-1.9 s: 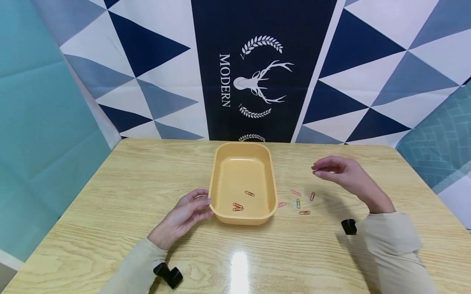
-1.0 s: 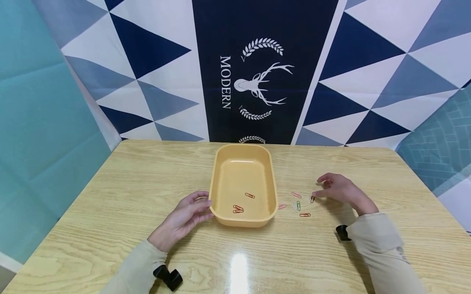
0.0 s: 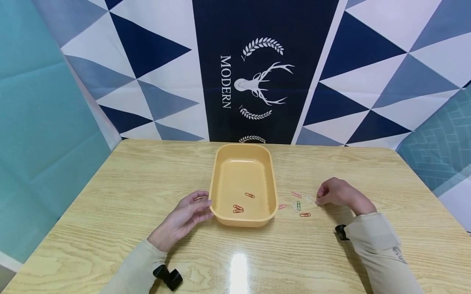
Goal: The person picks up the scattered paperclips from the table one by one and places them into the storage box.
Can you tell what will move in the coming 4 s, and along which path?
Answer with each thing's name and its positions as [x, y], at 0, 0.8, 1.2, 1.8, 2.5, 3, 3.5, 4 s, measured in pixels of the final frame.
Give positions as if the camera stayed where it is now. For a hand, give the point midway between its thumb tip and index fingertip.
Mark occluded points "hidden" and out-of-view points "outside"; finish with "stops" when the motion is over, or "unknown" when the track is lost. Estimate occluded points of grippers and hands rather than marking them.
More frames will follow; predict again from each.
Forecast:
dark red paperclip: [317, 200] [326, 197] [327, 199] [327, 199] [328, 197] [326, 194] stops
right hand: [326, 202] [333, 196] [333, 195] [333, 195] [335, 195] [334, 190] [333, 186] [332, 186]

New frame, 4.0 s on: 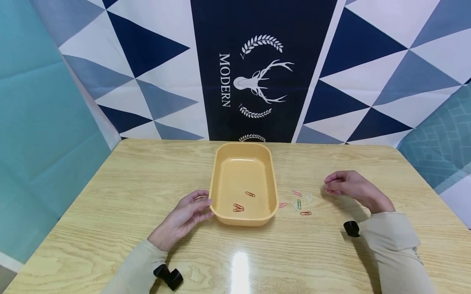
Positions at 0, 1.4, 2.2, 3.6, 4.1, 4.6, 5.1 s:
dark red paperclip: [326, 189] [284, 190] [253, 177] [233, 192] stops
right hand: [332, 185] [293, 186] [259, 175] [243, 171] [244, 169] [268, 165] [296, 167]

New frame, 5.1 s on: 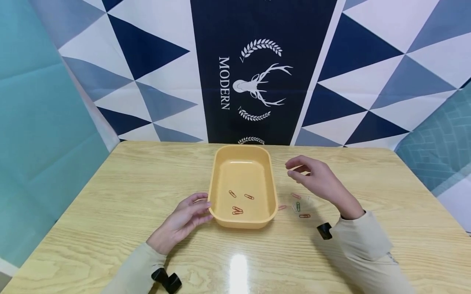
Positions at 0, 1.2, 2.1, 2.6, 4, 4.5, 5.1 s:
red paperclip: [305, 216] [305, 216] [306, 216] [310, 213] [316, 218] [318, 210] [318, 193]
right hand: [295, 170] [313, 184] [315, 212] [320, 213] [322, 215] [325, 208] [323, 190]

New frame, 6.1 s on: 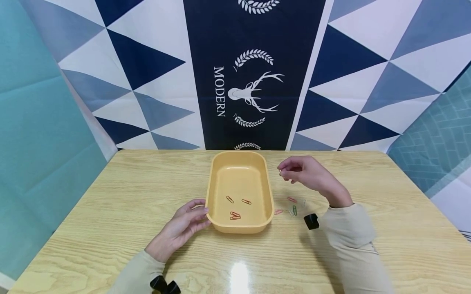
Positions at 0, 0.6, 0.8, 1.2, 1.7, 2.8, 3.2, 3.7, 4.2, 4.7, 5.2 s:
red paperclip: [280, 173] [258, 171] [250, 177] [248, 185] [248, 188] [243, 204] stops
right hand: [287, 172] [265, 170] [259, 176] [256, 181] [256, 183] [255, 182] [256, 180] [267, 172] [283, 171] [308, 173] [314, 182]

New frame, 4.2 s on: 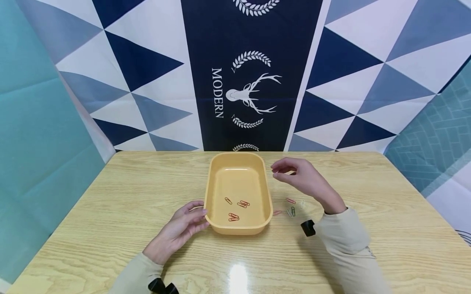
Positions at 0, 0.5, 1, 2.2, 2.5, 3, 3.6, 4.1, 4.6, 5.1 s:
white paperclip: [302, 204] [302, 204] [302, 204] [309, 204] [309, 203] [310, 202] [309, 197] [309, 188] [305, 186] [300, 181]
right hand: [281, 171] [306, 174] [312, 183] [317, 205] [318, 204] [319, 203] [320, 200] [317, 191] [312, 188] [307, 183]

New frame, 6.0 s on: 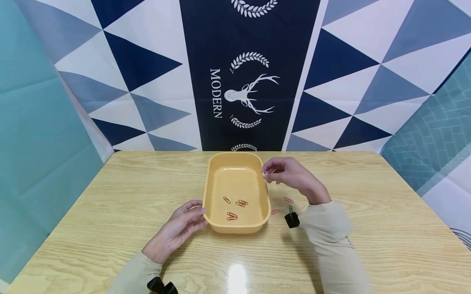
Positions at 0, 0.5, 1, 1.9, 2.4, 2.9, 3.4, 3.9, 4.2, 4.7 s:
white paperclip: [265, 174] [248, 177] [247, 178] [251, 199] stops
right hand: [272, 175] [255, 178] [254, 177] [254, 176] [265, 174] [270, 172] [276, 176] [292, 180] [297, 184] [296, 193]

